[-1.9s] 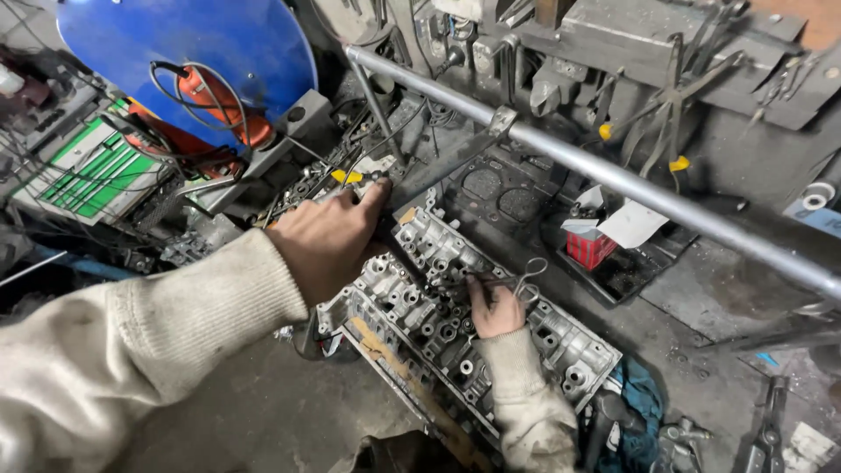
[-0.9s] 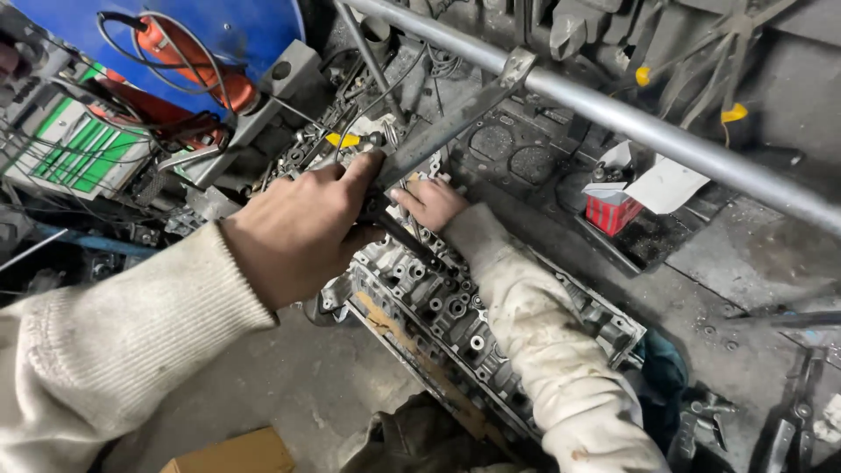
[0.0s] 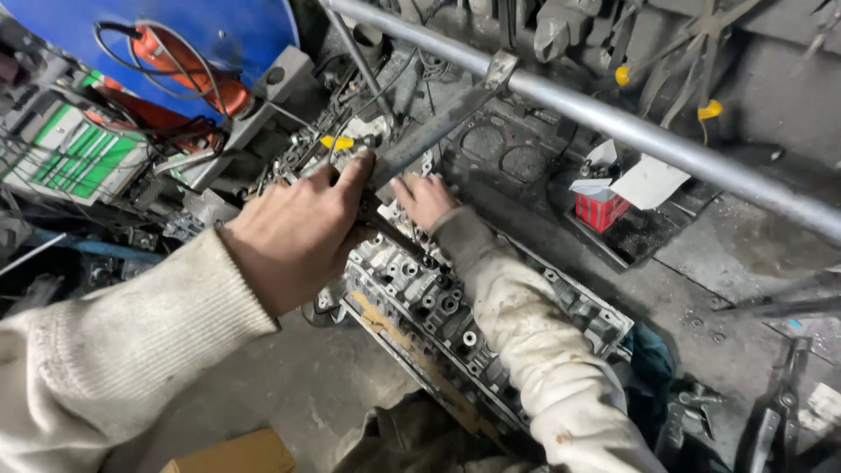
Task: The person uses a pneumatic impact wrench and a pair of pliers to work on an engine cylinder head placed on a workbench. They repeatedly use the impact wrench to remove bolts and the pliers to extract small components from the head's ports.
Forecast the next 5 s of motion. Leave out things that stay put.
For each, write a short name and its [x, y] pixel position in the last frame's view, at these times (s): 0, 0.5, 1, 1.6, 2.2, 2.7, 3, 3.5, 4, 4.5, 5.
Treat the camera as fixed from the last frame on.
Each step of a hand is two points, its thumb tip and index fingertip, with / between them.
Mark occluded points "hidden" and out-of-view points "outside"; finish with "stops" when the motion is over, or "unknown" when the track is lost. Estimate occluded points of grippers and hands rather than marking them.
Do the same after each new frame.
long steel ring-handled forceps: [409, 218] [398, 223] hidden hidden [391, 219] [387, 223] hidden hidden hidden hidden hidden
long steel valve spring compressor lever: [365, 187] [370, 190] [369, 189] [370, 191] [375, 198] [371, 185] [355, 192] [351, 199] [351, 209] [347, 212] [337, 216]
left hand: [370, 228]/[370, 151] [373, 221]/[367, 154] [375, 218]/[371, 148] [371, 215]/[354, 147] [346, 235]/[359, 154] [352, 199]/[375, 149] [333, 263]/[342, 159] [253, 298]/[290, 231] [279, 309]/[318, 227] [286, 313]/[313, 224] [269, 308]/[309, 221]
right hand: [391, 184]/[400, 187] [386, 208]/[389, 204] [383, 208]/[391, 207] [392, 222]/[392, 210] [372, 214]/[366, 190] [381, 217]/[377, 210] [380, 202]/[380, 200] [379, 213]/[376, 198] [376, 217]/[373, 207] [374, 211]/[371, 206] [377, 207]/[374, 203]

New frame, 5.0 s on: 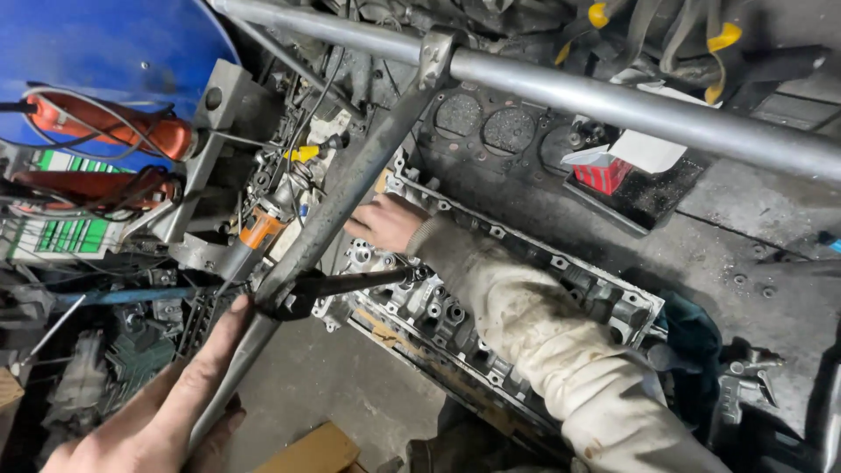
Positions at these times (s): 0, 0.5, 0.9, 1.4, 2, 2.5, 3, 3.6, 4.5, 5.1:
long steel ring-handled forceps: hidden hidden [454, 177] [660, 404] [480, 457] [394, 342] [416, 333] [465, 378] outside outside
long steel valve spring compressor lever: [273, 294] [268, 284] [276, 264] [271, 280] stops
left hand: [226, 414]/[236, 316] [167, 411]/[215, 316] [190, 411]/[222, 269] outside/[399, 472] [383, 410]/[381, 386] [335, 292]/[332, 281] [336, 245]/[336, 234] [344, 244]/[321, 248] outside outside
right hand: [350, 224]/[348, 218] [387, 152]/[385, 181] [474, 136]/[448, 162] [672, 414]/[581, 382] [455, 456]/[440, 435] [391, 340]/[388, 321] [398, 330]/[395, 311] [449, 376]/[435, 347] outside outside

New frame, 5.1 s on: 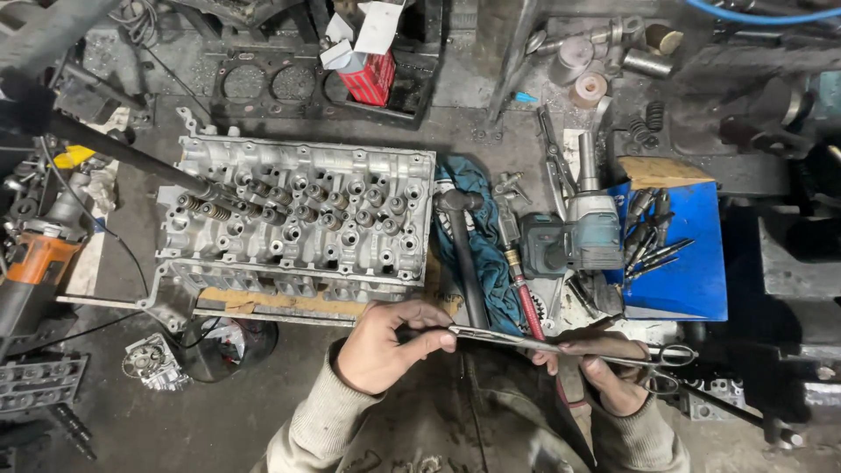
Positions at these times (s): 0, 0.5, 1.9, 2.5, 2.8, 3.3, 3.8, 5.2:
long steel ring-handled forceps: [572, 351] [571, 334] [594, 390] [596, 442] [613, 470] [621, 432] [628, 360] [548, 466]
left hand: [450, 337]/[449, 331] [445, 321]/[437, 318] [496, 375]/[488, 357] [505, 395]/[509, 378] [521, 403]/[528, 387] [531, 377]/[533, 361] [518, 336]/[518, 326] [461, 410]/[459, 398]
right hand: [593, 365]/[567, 347] [583, 346]/[563, 327] [576, 399]/[571, 380] [548, 422]/[545, 406] [571, 443]/[568, 429] [580, 411]/[576, 396] [592, 353]/[581, 346] [521, 448]/[513, 428]

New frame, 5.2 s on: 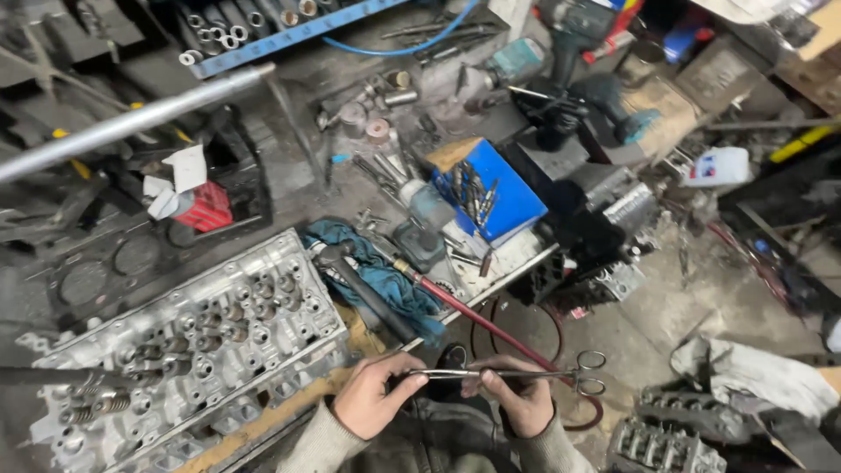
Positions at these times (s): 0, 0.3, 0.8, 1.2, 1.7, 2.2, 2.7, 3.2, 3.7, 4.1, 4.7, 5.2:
long steel ring-handled forceps: [513, 374] [557, 366] [584, 315] [580, 326] [530, 332] [507, 340] [509, 345] [533, 333] [520, 315] [511, 280] [459, 272] [213, 234]
left hand: [423, 378]/[419, 373] [455, 359]/[460, 350] [480, 317]/[475, 318] [512, 337]/[510, 328] [463, 335]/[459, 328] [435, 366]/[430, 358] [426, 364]/[423, 354] [452, 371]/[442, 363] [456, 373]/[460, 354] [484, 333]/[476, 333] [375, 349]/[354, 344] [140, 365]/[103, 354]
right hand: [488, 378]/[475, 371] [534, 362]/[521, 351] [563, 317]/[549, 313] [556, 329]/[540, 328] [529, 334]/[507, 323] [514, 342]/[492, 333] [505, 349]/[485, 337] [508, 347]/[493, 345] [499, 342]/[484, 341] [511, 281]/[497, 290] [451, 286]/[433, 281] [189, 260]/[179, 269]

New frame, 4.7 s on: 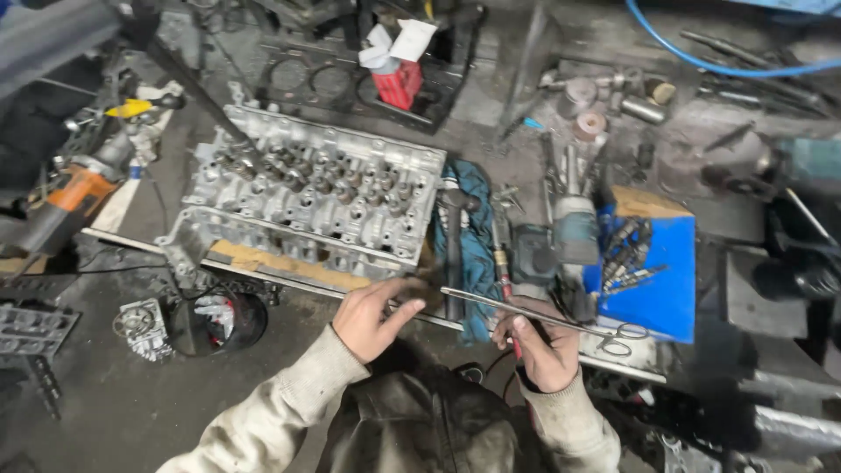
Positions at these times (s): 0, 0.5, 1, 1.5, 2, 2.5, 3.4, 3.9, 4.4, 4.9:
long steel ring-handled forceps: [541, 317] [383, 112] [323, 107] [331, 112] [324, 125] [323, 131] [339, 160] [362, 120] [353, 114] [379, 124]
long steel valve spring compressor lever: [129, 18] [129, 18] outside [146, 28] [155, 15] [156, 29] outside outside outside outside
left hand: [417, 308]/[405, 287] [253, 172]/[239, 142] [115, 63]/outside [118, 64]/[129, 21] [129, 62]/[147, 19] [160, 65]/[141, 33] [132, 21]/outside outside [178, 44]/[161, 9] [220, 63]/[216, 78]
right hand: [523, 320]/[512, 301] [352, 118]/[341, 118] [305, 114]/[309, 119] [305, 122]/[305, 119] [302, 137]/[300, 133] [302, 142]/[297, 134] [314, 160]/[305, 145] [340, 115]/[328, 110] [344, 105]/[324, 93] [367, 114]/[344, 104]

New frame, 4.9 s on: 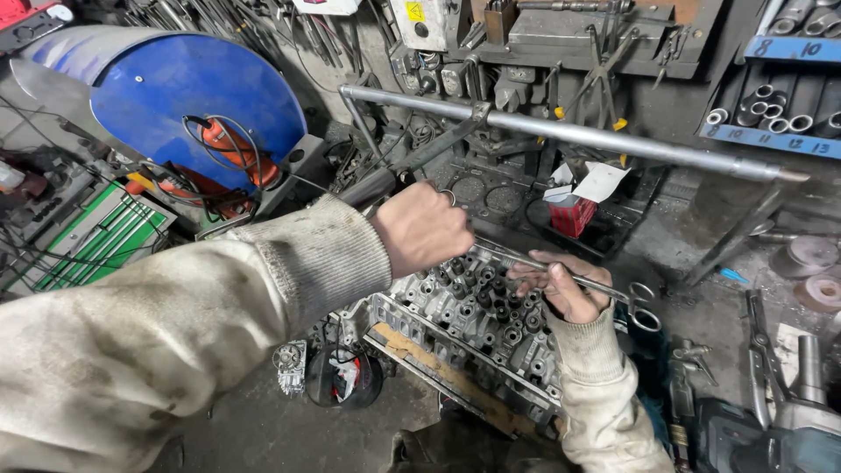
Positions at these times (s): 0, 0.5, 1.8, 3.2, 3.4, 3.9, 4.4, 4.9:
long steel ring-handled forceps: [568, 276] [604, 296] [577, 306] [516, 131] [533, 197] [537, 241] [541, 279] [546, 288]
long steel valve spring compressor lever: [388, 177] [388, 177] [388, 177] [429, 165] [431, 159] [431, 177] [429, 184] [418, 191]
left hand: [454, 223]/[451, 236] [488, 276]/[485, 277] [374, 282]/[370, 278] [405, 175]/[390, 156] [408, 176]/[393, 157] [406, 196]/[393, 180] [450, 332]/[438, 322] [341, 328]/[414, 296]
right hand: [558, 266]/[536, 253] [601, 291]/[584, 278] [558, 282]/[550, 284] [483, 106]/[482, 119] [525, 193]/[516, 184] [468, 298]/[461, 270] [513, 273]/[505, 260] [509, 287]/[508, 279]

